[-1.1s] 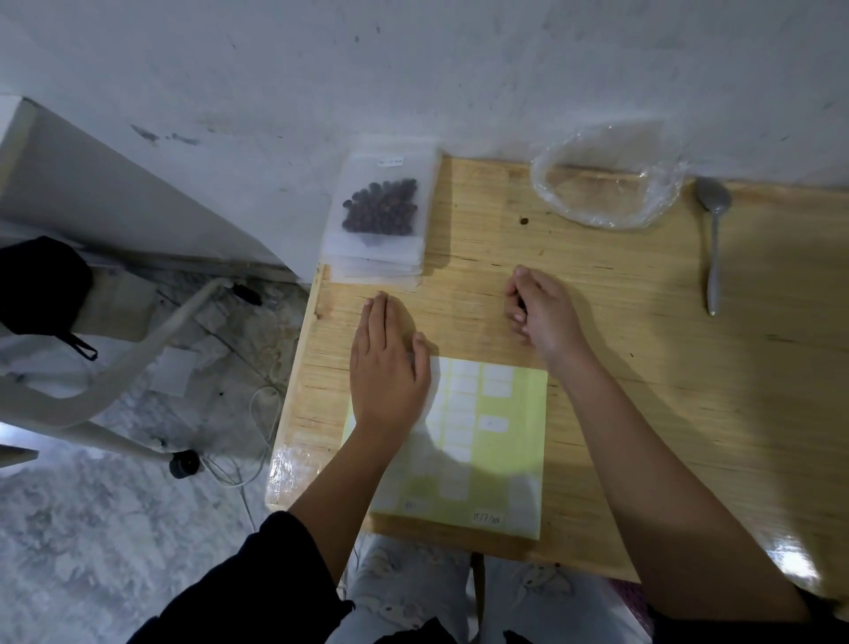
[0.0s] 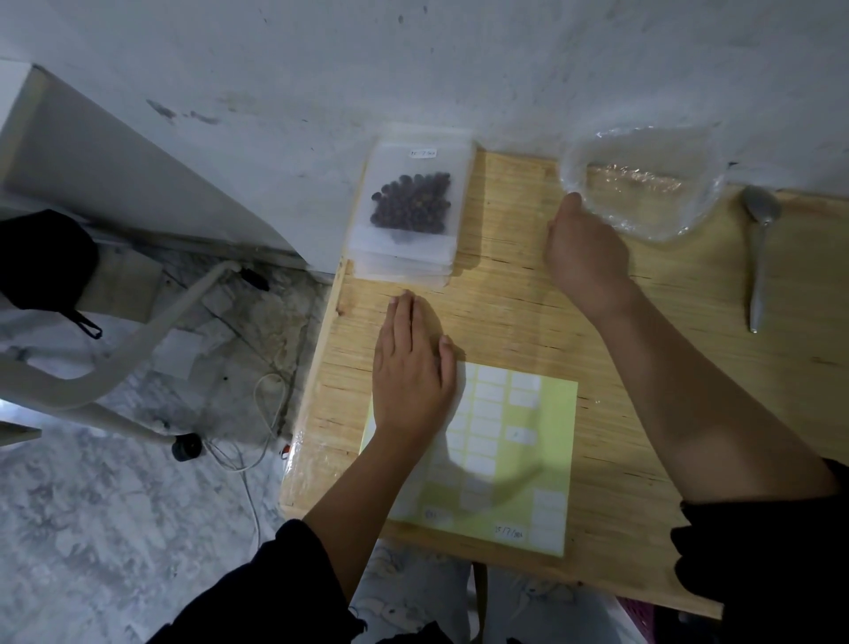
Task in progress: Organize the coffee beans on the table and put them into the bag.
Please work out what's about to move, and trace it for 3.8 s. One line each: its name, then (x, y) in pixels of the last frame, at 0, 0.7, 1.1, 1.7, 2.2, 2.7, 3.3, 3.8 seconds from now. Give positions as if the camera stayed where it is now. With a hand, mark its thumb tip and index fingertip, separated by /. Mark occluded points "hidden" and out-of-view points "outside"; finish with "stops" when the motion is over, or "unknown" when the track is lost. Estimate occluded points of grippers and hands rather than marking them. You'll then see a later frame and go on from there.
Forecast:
clear plastic bag with rolled rim: (643, 181) (643, 181) (643, 181) (643, 181) (661, 187) outside outside outside
left hand: (438, 336)/(410, 300) (439, 337)/(409, 296) (440, 337)/(410, 297) (564, 260)/(545, 222) (616, 166)/(616, 131) outside outside outside
right hand: (564, 223)/(570, 209) (561, 244)/(575, 238) (577, 269)/(578, 257) (671, 259)/(660, 267) (800, 258)/(787, 272) outside outside outside

